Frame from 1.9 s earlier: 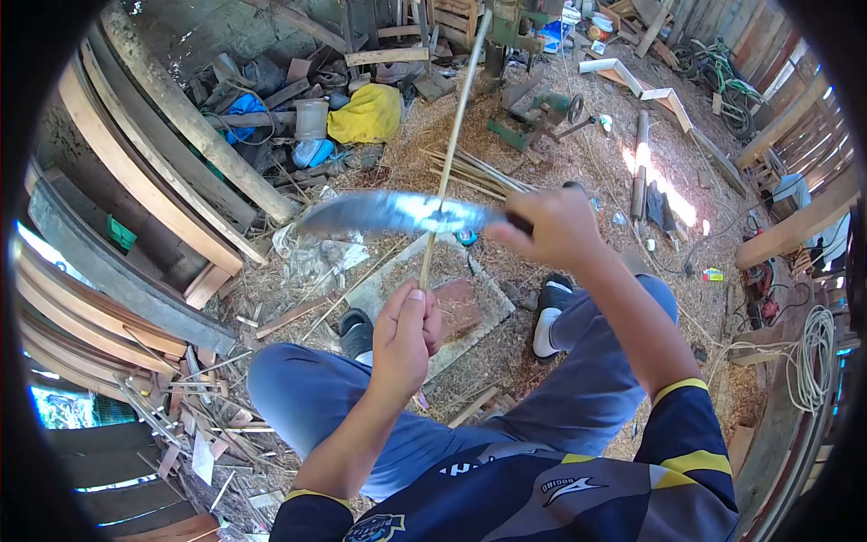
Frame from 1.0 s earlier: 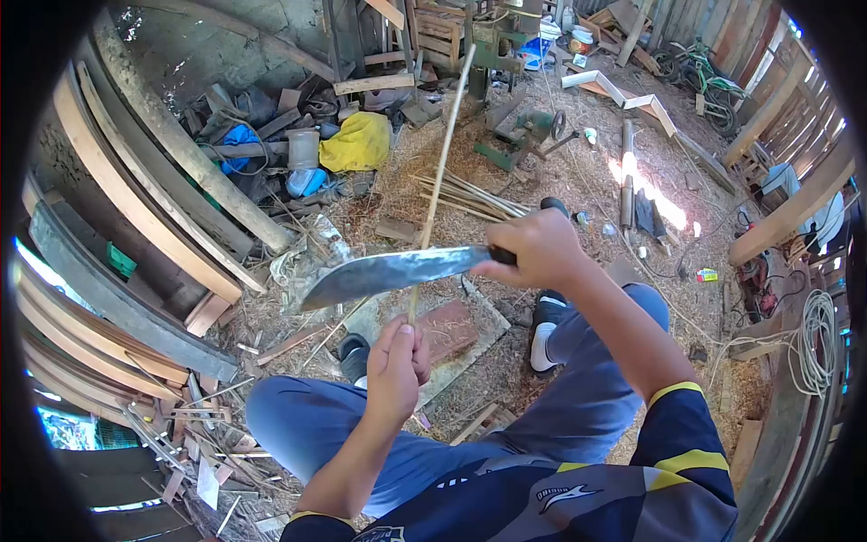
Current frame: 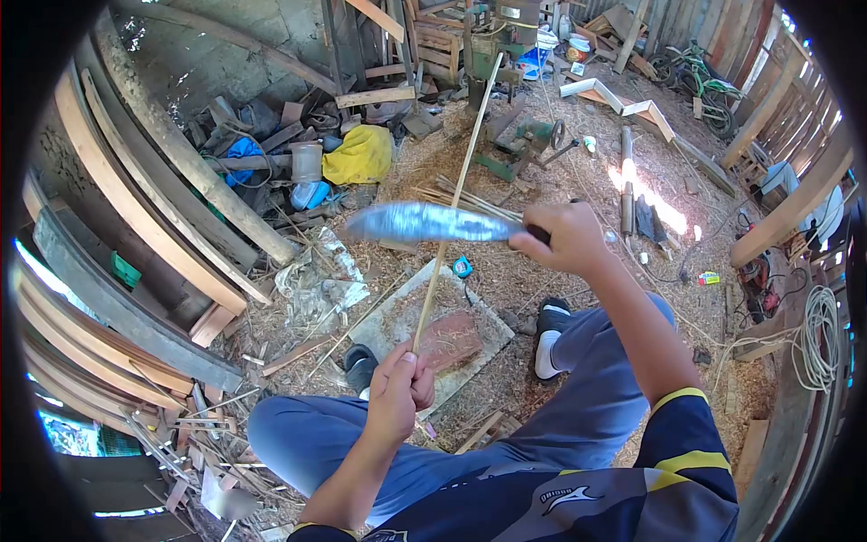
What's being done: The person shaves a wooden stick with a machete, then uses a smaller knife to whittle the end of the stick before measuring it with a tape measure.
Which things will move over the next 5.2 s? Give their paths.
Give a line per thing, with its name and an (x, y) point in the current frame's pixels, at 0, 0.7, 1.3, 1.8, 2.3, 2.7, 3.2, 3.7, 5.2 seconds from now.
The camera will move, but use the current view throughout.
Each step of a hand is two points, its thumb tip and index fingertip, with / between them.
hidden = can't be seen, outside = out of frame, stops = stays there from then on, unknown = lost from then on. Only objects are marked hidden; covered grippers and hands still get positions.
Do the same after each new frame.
machete with black handle: (454, 225) (403, 295) (420, 268) (416, 290) (431, 270) (432, 234) (414, 295) (419, 291) (422, 308)
thin wooden stick: (454, 206) (435, 218) (439, 194) (439, 191) (447, 189) (438, 185) (437, 187) (441, 191) (455, 179)
left hand: (411, 352)/(417, 372) (418, 332)/(426, 357) (439, 313)/(453, 334) (438, 311)/(452, 336) (431, 313)/(447, 334) (429, 321)/(445, 341) (431, 315)/(450, 331) (426, 306)/(444, 324) (444, 324)/(459, 331)
right hand: (513, 232)/(536, 225) (455, 308)/(488, 291) (467, 283)/(500, 264) (469, 300)/(500, 276) (478, 281)/(512, 257) (485, 255)/(514, 240) (467, 301)/(499, 276) (469, 295)/(503, 266) (479, 296)/(509, 275)

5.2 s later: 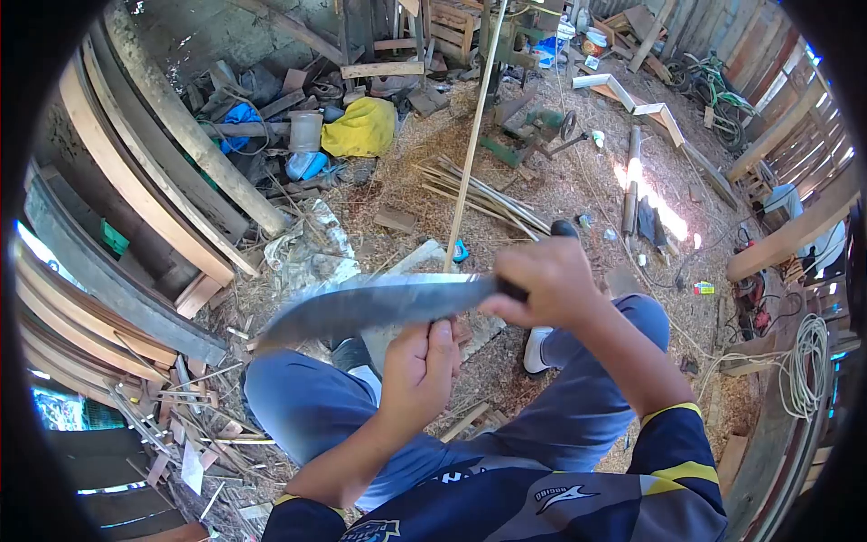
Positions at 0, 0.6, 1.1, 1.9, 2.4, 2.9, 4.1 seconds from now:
machete with black handle: (420, 301) (437, 219) (411, 313) (427, 236) (432, 235) (421, 273) (432, 231)
thin wooden stick: (469, 163) (468, 171) (461, 168) (470, 178) (469, 170) (465, 170) (469, 185)
right hand: (484, 293)/(517, 273) (499, 255)/(530, 243) (480, 304)/(505, 282) (487, 261)/(517, 251) (490, 264)/(525, 254) (479, 289)/(514, 268) (484, 265)/(518, 254)

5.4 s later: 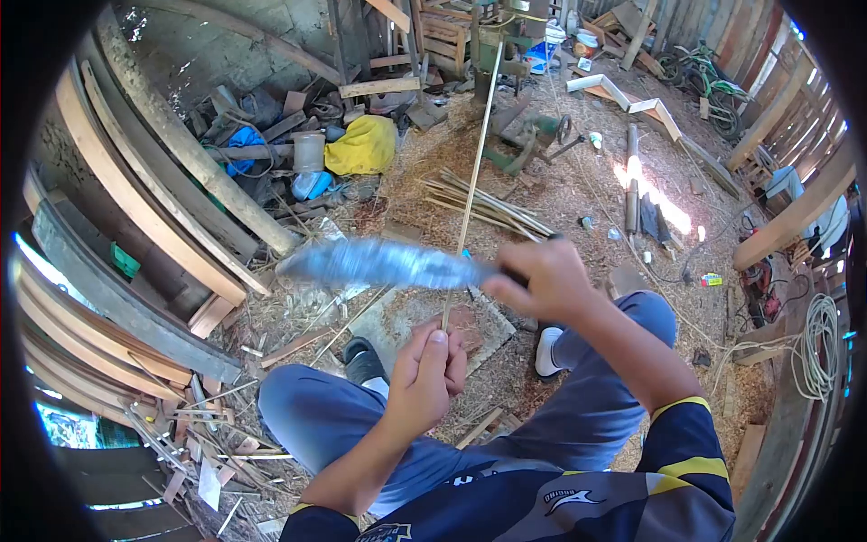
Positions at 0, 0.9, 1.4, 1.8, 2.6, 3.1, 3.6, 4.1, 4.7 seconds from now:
machete with black handle: (420, 267) (427, 242) (437, 230) (445, 236) (564, 130) (578, 139) (558, 151) (552, 138) (415, 299)
thin wooden stick: (470, 196) (464, 192) (475, 189) (477, 195) (514, 221) (535, 232) (522, 245) (473, 240) (459, 241)
left hand: (441, 328)/(455, 351) (437, 320)/(451, 345) (439, 327)/(451, 352) (438, 331)/(449, 359) (456, 340)/(460, 373) (494, 345)/(508, 361) (507, 317)/(510, 306) (481, 307)/(478, 302) (453, 303)/(474, 310)
right hand: (484, 288)/(511, 277) (482, 268)/(512, 257) (493, 260)/(523, 256) (504, 254)/(525, 252) (539, 171)/(533, 185) (548, 175)/(546, 188) (530, 197)/(519, 200) (542, 186)/(525, 210) (477, 317)/(497, 288)

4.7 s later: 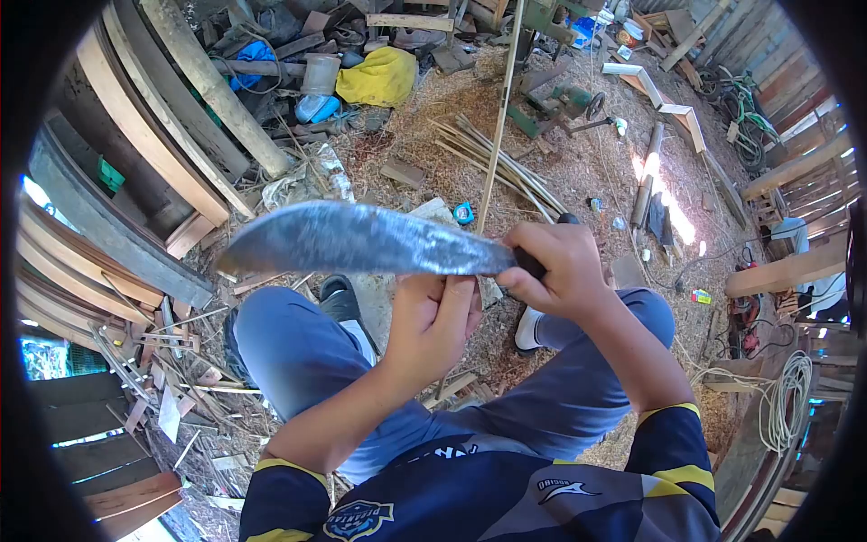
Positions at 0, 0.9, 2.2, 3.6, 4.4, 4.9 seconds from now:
machete with black handle: (420, 248) (432, 238) (435, 287) (608, 104) (541, 104) (440, 242)
thin wooden stick: (488, 190) (496, 194) (509, 200) (475, 221) (504, 210) (487, 205)
left hand: (467, 262)/(488, 274) (464, 286)/(481, 307) (470, 290)/(482, 312) (431, 309)/(452, 324) (479, 271)/(496, 281) (472, 264)/(484, 277)
right hand: (490, 283)/(517, 254) (497, 264)/(530, 237) (502, 276)/(538, 247) (612, 138)/(581, 175) (518, 182)/(526, 196) (491, 272)/(530, 252)

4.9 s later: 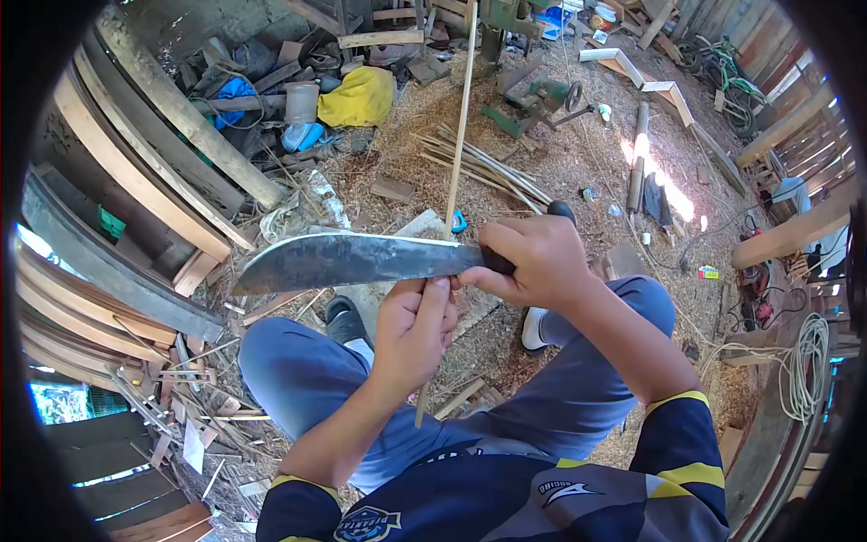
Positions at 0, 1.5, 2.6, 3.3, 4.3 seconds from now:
machete with black handle: (410, 259) (589, 89) (597, 106) (426, 161) (463, 105)
thin wooden stick: (450, 217) (478, 231) (531, 209) (449, 209) (426, 242)
left hand: (441, 276)/(457, 288) (440, 336)/(445, 339) (500, 271)/(504, 249) (442, 227)/(459, 234) (417, 278)/(427, 281)
right hand: (462, 282)/(501, 257) (580, 130)/(565, 161) (558, 138)/(557, 150) (492, 217)/(517, 198) (501, 172)/(534, 177)

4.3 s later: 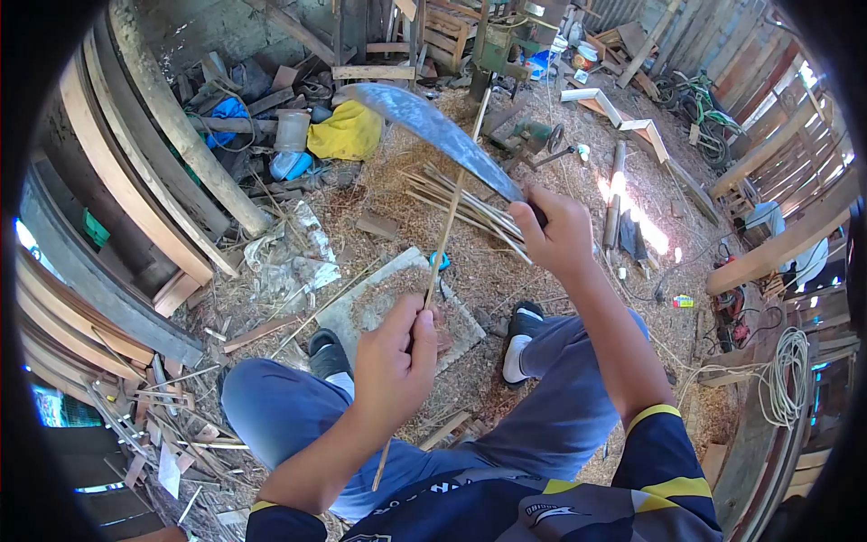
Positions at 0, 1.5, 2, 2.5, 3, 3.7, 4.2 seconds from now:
machete with black handle: (467, 153) (560, 141) (564, 112) (504, 215) (509, 230) (449, 275) (458, 234)
thin wooden stick: (433, 282) (483, 296) (483, 286) (514, 288) (516, 306) (475, 305) (466, 306)
left hand: (426, 315)/(434, 318) (468, 326)/(469, 316) (495, 269)/(494, 271) (518, 275)/(531, 279) (518, 300)/(528, 310) (472, 295)/(482, 324) (460, 291)/(466, 323)
right hand: (501, 218)/(528, 222) (522, 199)/(520, 201) (565, 172)/(536, 205) (550, 262)/(580, 234) (557, 265)/(593, 238) (499, 299)/(534, 258) (508, 250)/(547, 220)

